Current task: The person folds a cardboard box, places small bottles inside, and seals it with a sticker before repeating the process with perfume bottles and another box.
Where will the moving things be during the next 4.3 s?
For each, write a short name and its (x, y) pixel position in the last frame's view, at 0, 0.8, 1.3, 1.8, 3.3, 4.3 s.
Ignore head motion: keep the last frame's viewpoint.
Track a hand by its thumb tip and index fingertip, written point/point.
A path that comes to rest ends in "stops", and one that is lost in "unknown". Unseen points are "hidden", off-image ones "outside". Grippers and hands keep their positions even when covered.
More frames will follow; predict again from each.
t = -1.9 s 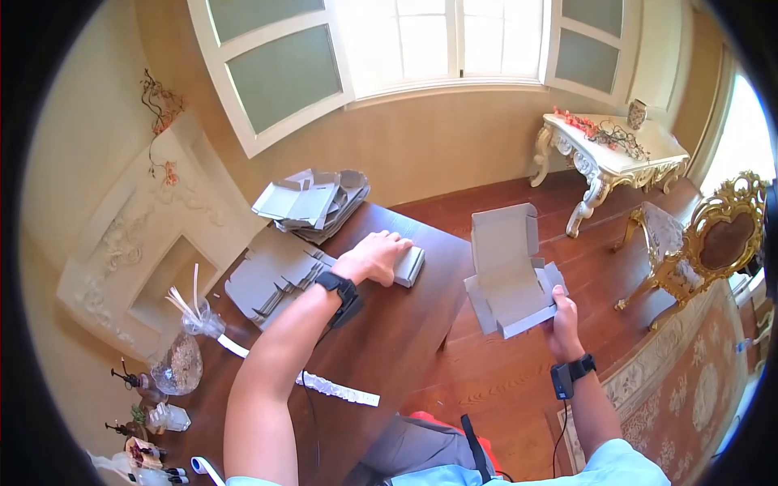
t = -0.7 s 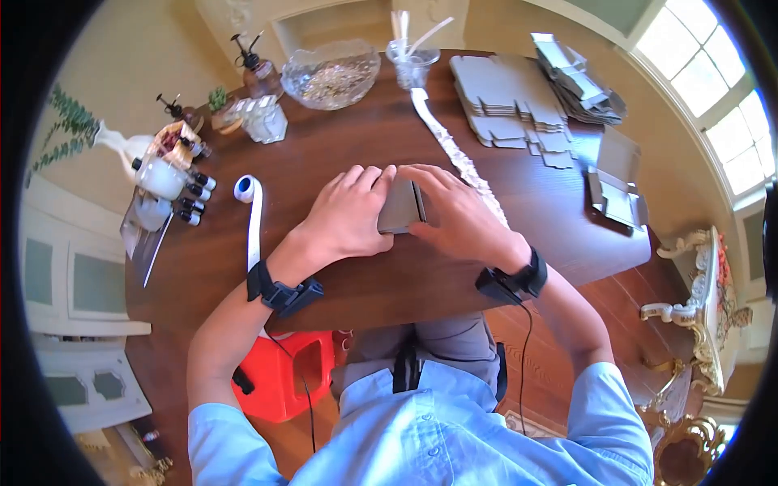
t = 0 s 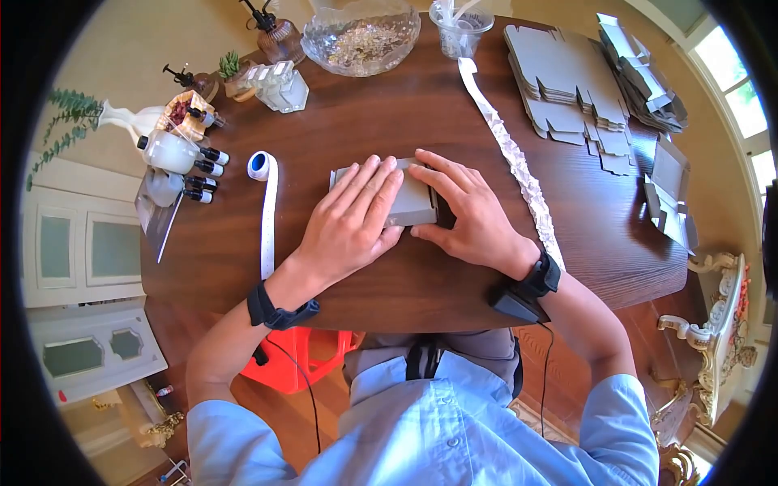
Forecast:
small dark bottle with white label: hidden (387, 202) (334, 198) (283, 195) (197, 204) (197, 204)
small dark bottle with white label: hidden (368, 198) (368, 198) (368, 198) hidden (193, 215)
left hand: (388, 222)/(399, 173) (355, 214)/(345, 209) (397, 211)/(392, 180) (295, 201)/(268, 185) (387, 205)/(377, 182) (203, 215)/(191, 212)
right hand: (419, 231)/(415, 171) (448, 165)/(450, 158) (464, 161)/(460, 158) (467, 164)/(456, 157) (462, 170)/(452, 163) (478, 160)/(470, 161)

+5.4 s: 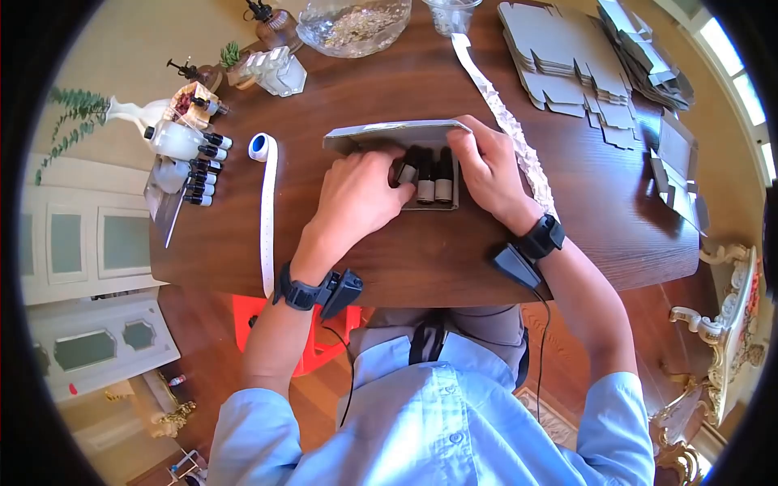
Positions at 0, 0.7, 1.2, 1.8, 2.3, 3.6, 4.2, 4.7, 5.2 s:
grey cardboard box with white label: (401, 164) (405, 166) (416, 167) (412, 168) (411, 167) (419, 165) (435, 170) (414, 168) (419, 144)
small dark bottle with white label: (408, 169) (275, 189) (208, 181) (213, 170) stops
small dark bottle with white label: (425, 179) (425, 179) (425, 179) (425, 179) (425, 179) (301, 183) (209, 179) stops
small dark bottle with white label: (444, 177) (444, 177) (444, 177) (444, 177) (444, 177) (444, 177) (444, 177) (444, 177) (473, 167)
left hand: (402, 186)/(396, 160) (261, 191)/(299, 177) (206, 179)/(224, 179) (225, 170)/(219, 171) (226, 172)/(212, 175) (309, 194)/(283, 175) (217, 180)/(201, 177) (231, 199)/(224, 187) (473, 186)/(463, 153)
right hand: (449, 133)/(445, 133) (464, 129)/(449, 131) (475, 126)/(463, 134) (468, 125)/(464, 135) (468, 126)/(460, 134) (480, 122)/(476, 142) (490, 126)/(480, 129) (469, 122)/(463, 139) (481, 117)/(474, 139)

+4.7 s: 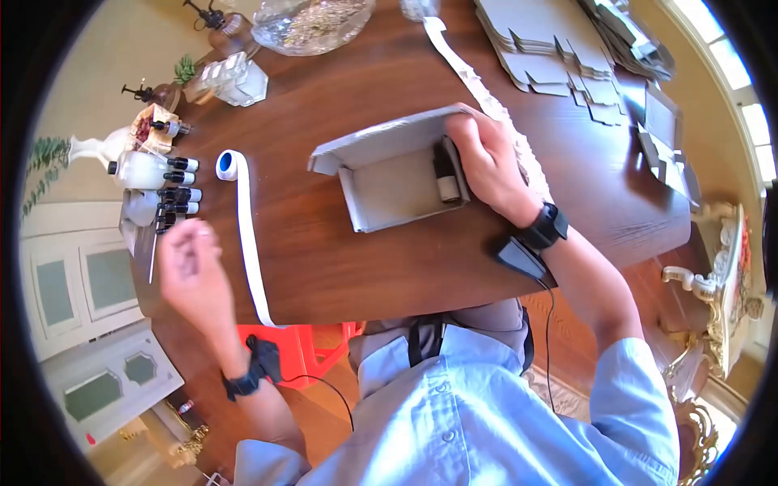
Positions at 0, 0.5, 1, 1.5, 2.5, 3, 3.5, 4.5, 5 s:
grey cardboard box with white label: (396, 170) (399, 142) (413, 152) (408, 151) (411, 155) (407, 150) (411, 147) (401, 157) (383, 169)
small dark bottle with white label: (445, 174) (460, 160) (245, 208) (182, 221) stops
left hand: (205, 230)/(196, 218) (461, 182)/(446, 146) (251, 214)/(226, 207) (186, 220)/(169, 218) (355, 169)/(339, 171) (243, 157)/(241, 160) (289, 188)/(293, 183) (310, 172)/(325, 152) (318, 165)/(314, 159)
right hand: (452, 114)/(446, 132) (465, 107)/(458, 130) (458, 112)/(458, 115) (457, 113)/(461, 124) (447, 122)/(448, 117) (450, 116)/(451, 121) (456, 116)/(456, 121) (457, 117)/(454, 113) (436, 139)/(440, 145)

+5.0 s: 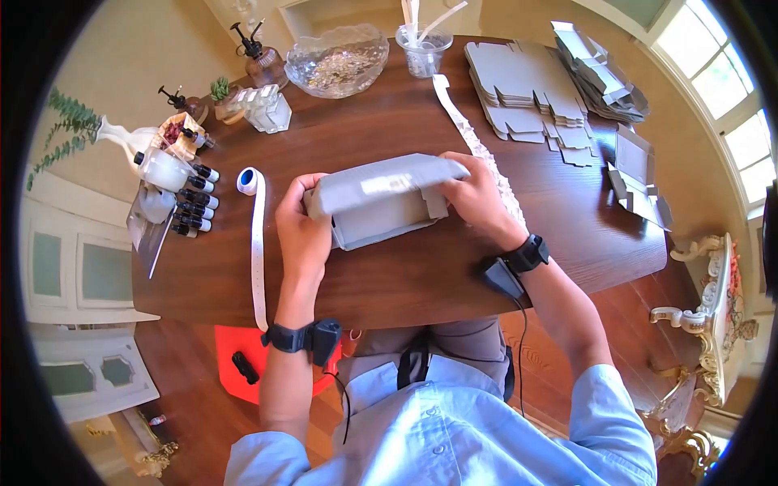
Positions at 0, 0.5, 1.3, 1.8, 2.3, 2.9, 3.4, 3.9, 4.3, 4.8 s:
grey cardboard box with white label: (383, 200) (362, 169) (649, 161) (634, 184) stops
bunch of clear glass perfume bottles: (266, 109) (266, 109) (266, 109) (266, 109) (265, 106) (295, 114) (400, 155) (406, 139) stops
small white sticker: hidden hidden hidden hidden hidden hidden (403, 171) (406, 145) (410, 150) (452, 173)
left hand: (333, 185)/(330, 182) (310, 179)/(317, 181) (409, 191)/(419, 199) (286, 224)/(297, 231) (274, 119)/(220, 93) (303, 125)/(261, 86) (405, 188)/(400, 116) (416, 166)/(403, 97) stops
right hand: (428, 174)/(431, 180) (421, 174)/(414, 175) (682, 184)/(673, 197) (691, 193)/(686, 199) (488, 249)/(480, 251) (493, 278)/(485, 277) (415, 177)/(419, 164) (415, 148)/(420, 140) (413, 151)/(420, 146) (403, 154)/(411, 156)

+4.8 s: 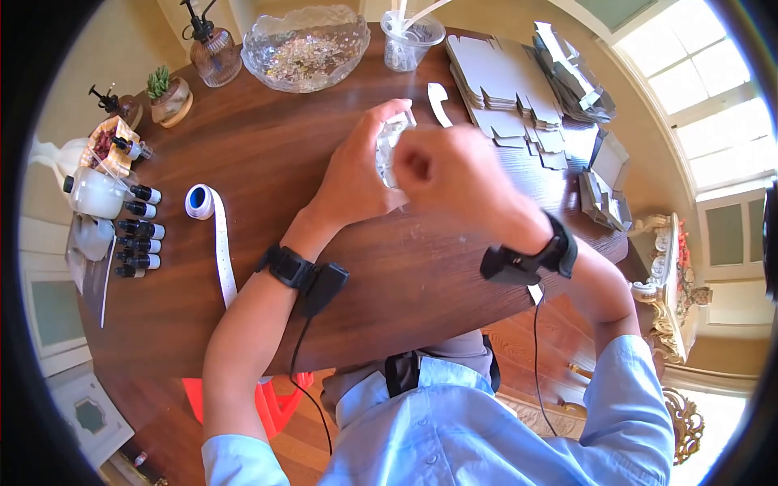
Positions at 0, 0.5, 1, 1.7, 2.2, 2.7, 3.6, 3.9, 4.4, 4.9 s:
small white sticker: (462, 193) (495, 214) (505, 222) (514, 222) hidden hidden hidden hidden hidden hidden
small white sticker: hidden hidden hidden hidden (395, 137) (398, 135) (397, 137) (402, 136) (398, 136) (505, 193)
left hand: (412, 180)/(403, 103) (416, 178)/(404, 102) (413, 177)/(407, 104) (410, 176)/(406, 103) (415, 177)/(401, 101) (414, 175)/(389, 91) (414, 175)/(391, 98) (416, 178)/(393, 100) stops
right hand: (412, 173)/(419, 175) (498, 216)/(498, 221) (511, 223)/(515, 223) (522, 221)/(520, 223) (449, 161)/(447, 152) (418, 143)/(419, 135) (420, 138)/(413, 129) (417, 140)/(415, 133) (409, 135)/(413, 134) (511, 191)/(515, 200)

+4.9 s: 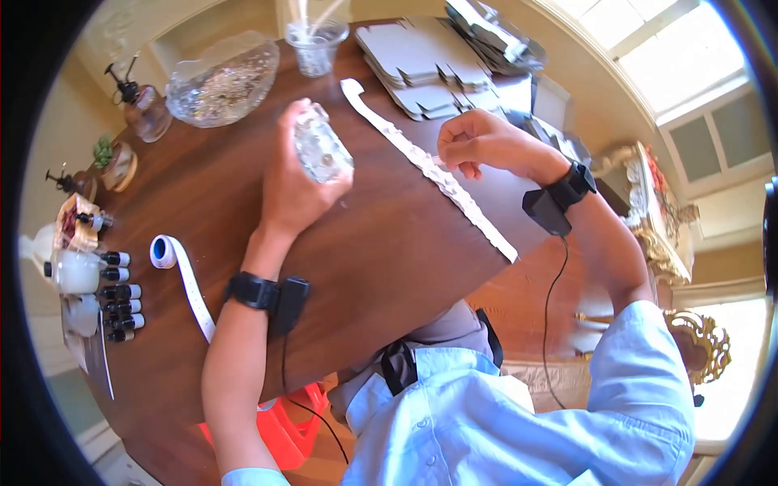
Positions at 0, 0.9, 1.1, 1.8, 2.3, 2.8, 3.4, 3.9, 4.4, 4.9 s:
small white sticker: hidden hidden hidden (306, 115) (307, 117) (304, 117) (306, 116) (357, 116) (442, 175) (443, 178)
right hand: (442, 157)/(450, 164) (472, 168)/(474, 172) (448, 151)/(448, 155) (321, 116)/(316, 107) (321, 110)/(319, 108) (313, 116)/(311, 105) (314, 113)/(316, 113) (362, 116)/(367, 123) (446, 173)/(446, 173) (449, 180)/(453, 180)

